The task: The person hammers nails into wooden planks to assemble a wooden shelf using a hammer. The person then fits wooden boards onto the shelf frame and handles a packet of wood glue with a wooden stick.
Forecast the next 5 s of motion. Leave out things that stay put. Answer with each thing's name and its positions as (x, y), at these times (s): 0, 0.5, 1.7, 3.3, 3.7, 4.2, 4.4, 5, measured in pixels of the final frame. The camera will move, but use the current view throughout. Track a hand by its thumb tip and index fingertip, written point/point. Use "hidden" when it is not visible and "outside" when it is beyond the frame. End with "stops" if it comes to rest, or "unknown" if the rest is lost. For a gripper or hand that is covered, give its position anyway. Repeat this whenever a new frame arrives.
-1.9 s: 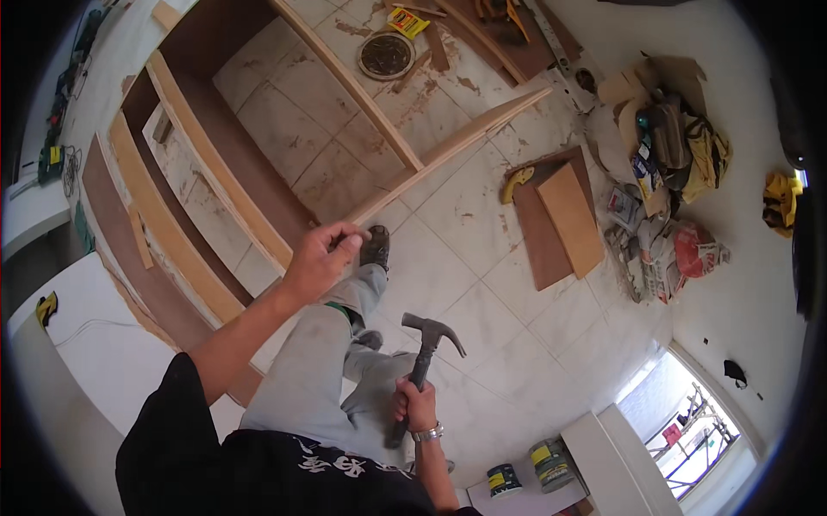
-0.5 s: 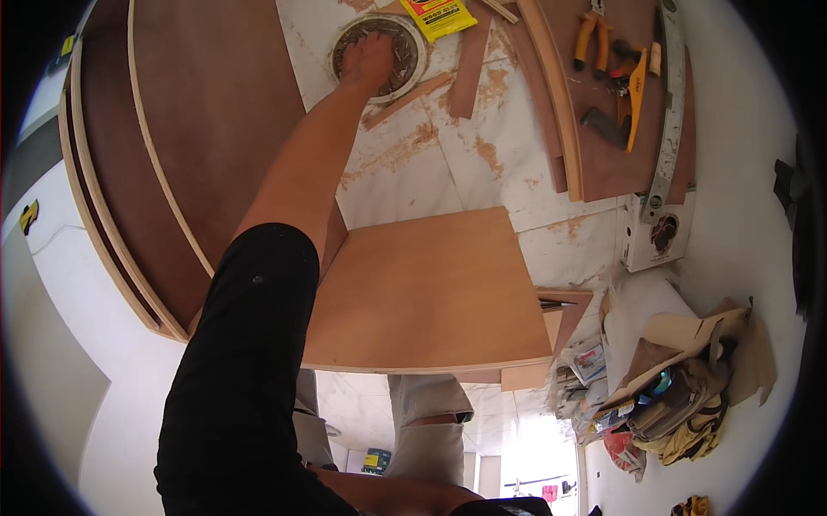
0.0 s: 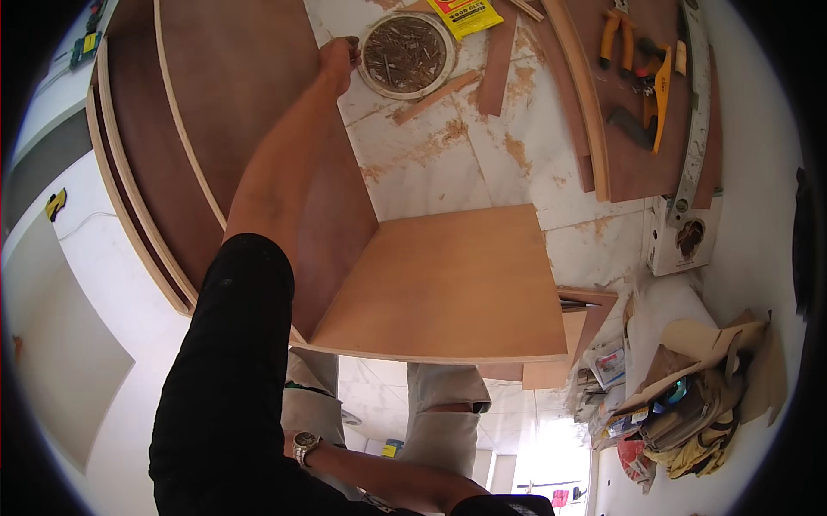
claw hammer with black handle: hidden hidden (241, 405) (196, 346) (196, 348) (193, 343) (189, 343) (186, 337)
left hand: (360, 43)/(367, 41) (382, 66)/(374, 75) (221, 411)/(229, 417) (183, 295)/(186, 289) (193, 298)/(191, 297) stops
right hand: (276, 459)/(271, 450) (292, 454)/(288, 446) (240, 410)/(246, 414) (193, 348)/(206, 356) (190, 350)/(207, 357) (185, 344)/(204, 349) (182, 345)/(202, 350) (180, 339)/(199, 345)

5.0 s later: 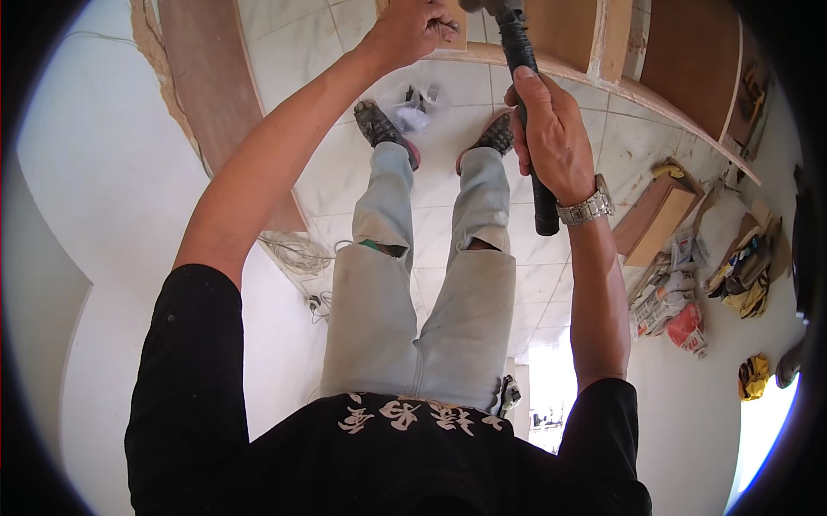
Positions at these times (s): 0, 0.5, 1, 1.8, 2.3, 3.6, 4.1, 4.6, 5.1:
claw hammer with black handle: (523, 75) (509, 78) (526, 88) (515, 90) (505, 83) (511, 79) (516, 77) (519, 82) (540, 92)
left hand: (445, 31)/(444, 26) (445, 36)/(434, 28) (444, 37)/(446, 31) (447, 36)/(440, 27) (449, 34)/(440, 25) (448, 38)/(444, 31) (445, 39)/(440, 33) (445, 42)/(445, 33) (381, 45)/(339, 37)
right hand: (520, 70)/(510, 111) (520, 66)/(512, 103) (531, 88)/(517, 122) (516, 97)/(512, 132) (508, 84)/(508, 120) (511, 76)/(512, 115) (516, 80)/(515, 113) (515, 84)/(514, 119) (543, 100)/(528, 132)

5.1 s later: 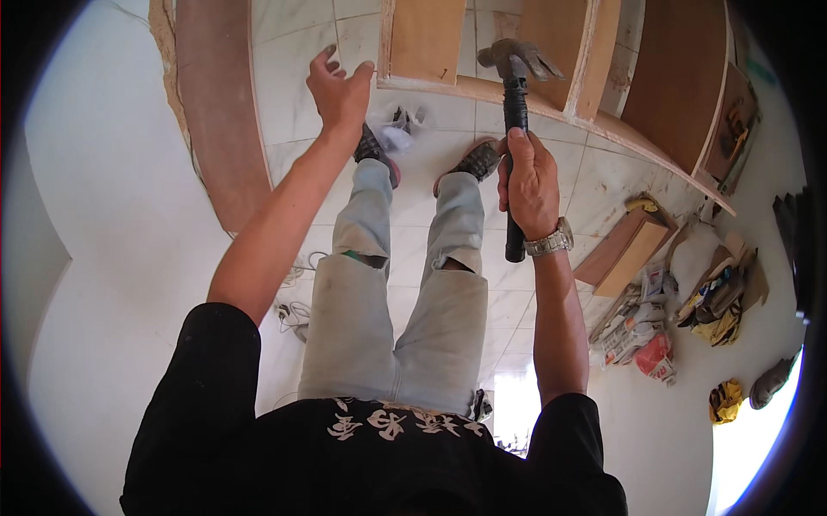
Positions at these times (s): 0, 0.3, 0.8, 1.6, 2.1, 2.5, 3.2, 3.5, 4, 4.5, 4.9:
claw hammer with black handle: (516, 123) (480, 109) (509, 145) (499, 116) (490, 123) (499, 115) (473, 121) (472, 126) (497, 114) (459, 134) (464, 140)
left hand: (377, 66)/(340, 54) (405, 110)/(380, 104) (471, 39)/(446, 30) (486, 30)/(456, 15) (484, 30)/(472, 19) stops
right hand: (517, 129)/(501, 158) (484, 118)/(481, 145) (521, 158)/(491, 177) (500, 136)/(482, 130) (487, 130)/(485, 150) (495, 121)/(492, 150) (484, 119)/(487, 152) (477, 127)/(483, 162) (472, 128)/(479, 158) (459, 139)/(470, 163) (460, 149)/(471, 177)

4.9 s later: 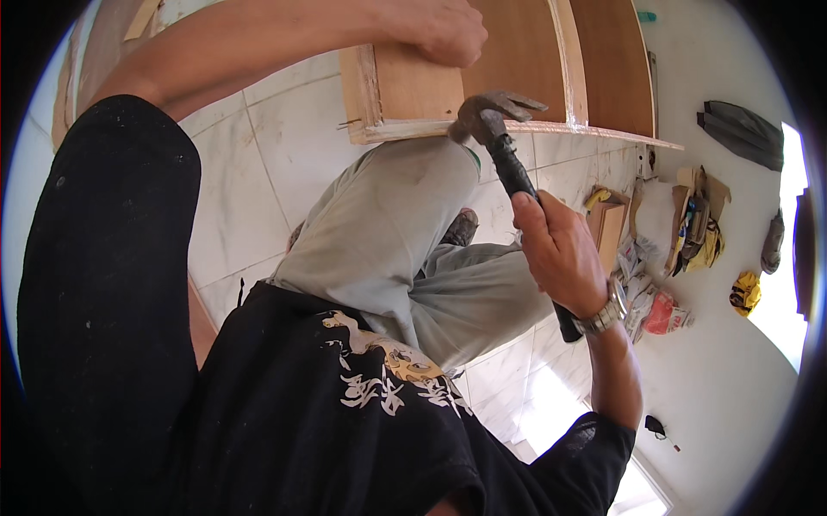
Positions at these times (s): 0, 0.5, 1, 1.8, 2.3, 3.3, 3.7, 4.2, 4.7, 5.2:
claw hammer with black handle: (516, 183) (536, 152) (558, 137) (531, 154) (565, 210) (541, 195) (449, 163) (545, 147) (563, 183) (544, 187)
left hand: (463, 51)/(446, 46) (462, 50)/(443, 44) (465, 47)/(449, 43) (470, 47)/(451, 42) (479, 131)/(451, 102) (469, 46)/(420, 26) (476, 44)/(433, 31) (442, 30)/(415, 21) (445, 42)/(419, 41) (355, 47)/(386, 46)
right hand: (523, 193)/(533, 227) (535, 172)/(539, 210) (548, 167)/(543, 206) (539, 177)/(533, 208) (586, 214)/(540, 219) (543, 213)/(513, 225) (452, 192)/(465, 199) (551, 144)/(521, 166) (568, 170)/(541, 196) (553, 167)/(524, 194)

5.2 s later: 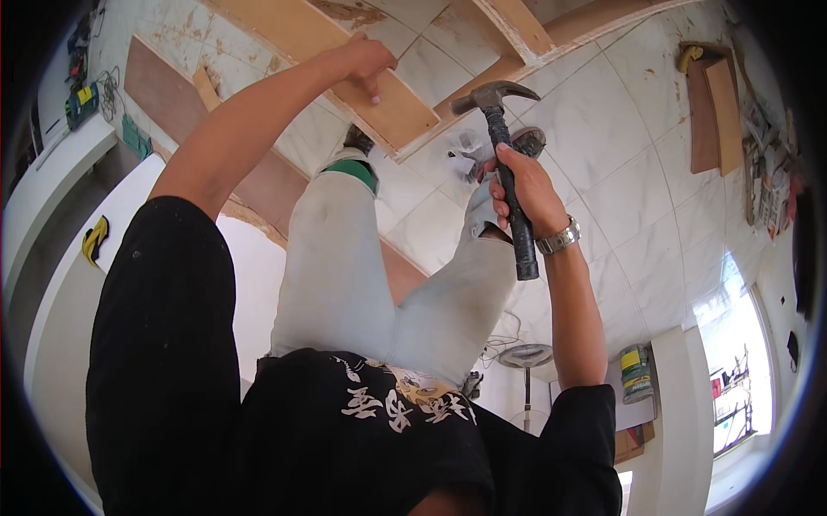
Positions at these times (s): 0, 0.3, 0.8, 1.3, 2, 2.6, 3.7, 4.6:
claw hammer with black handle: (504, 161) (508, 142) (508, 138) (535, 150) (518, 247) (484, 260) (431, 304) (427, 303)
left hand: (370, 100)/(389, 70) (382, 100)/(400, 71) (393, 103)/(411, 75) (405, 104)/(418, 80) (423, 104)/(416, 108) (430, 104)/(450, 111) (392, 105)/(439, 103) (416, 110)/(439, 99)
right hand: (504, 146)/(492, 171) (502, 126)/(497, 152) (506, 122)/(505, 152) (529, 147)/(522, 176) (525, 239)/(509, 252) (494, 251)/(475, 259) (437, 297)/(424, 304) (435, 295)/(421, 302)

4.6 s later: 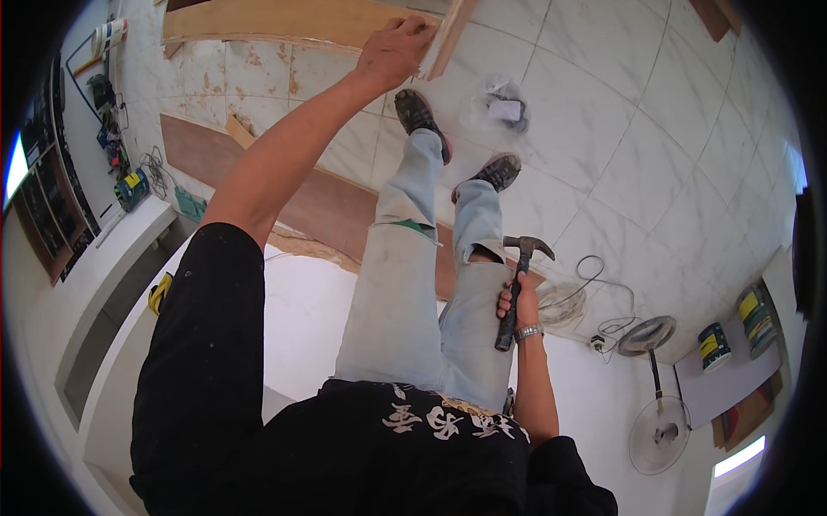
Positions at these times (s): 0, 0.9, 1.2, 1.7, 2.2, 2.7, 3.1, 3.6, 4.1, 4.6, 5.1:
claw hammer with black handle: (517, 283) (518, 280) (521, 272) (528, 276) (526, 277) (525, 271) (532, 248) (455, 236) (398, 215) (421, 228) (430, 236)
left hand: (417, 49)/(434, 29) (410, 60)/(428, 45) (412, 56)/(423, 36) (363, 82)/(367, 46) (341, 82)/(334, 38) (346, 87)/(325, 45) (358, 116)/(367, 59) (231, 60)/(219, 48) (197, 54)/(186, 34) (249, 59)/(238, 27) (301, 76)/(294, 35)
right hand: (523, 271)/(509, 285) (521, 265)/(508, 279) (527, 257)/(517, 273) (531, 262)/(522, 276) (529, 261)/(520, 275) (526, 256)/(518, 271) (537, 236)/(525, 257) (447, 236)/(452, 246) (390, 216)/(396, 227) (415, 225)/(418, 238) (423, 230)/(423, 241)

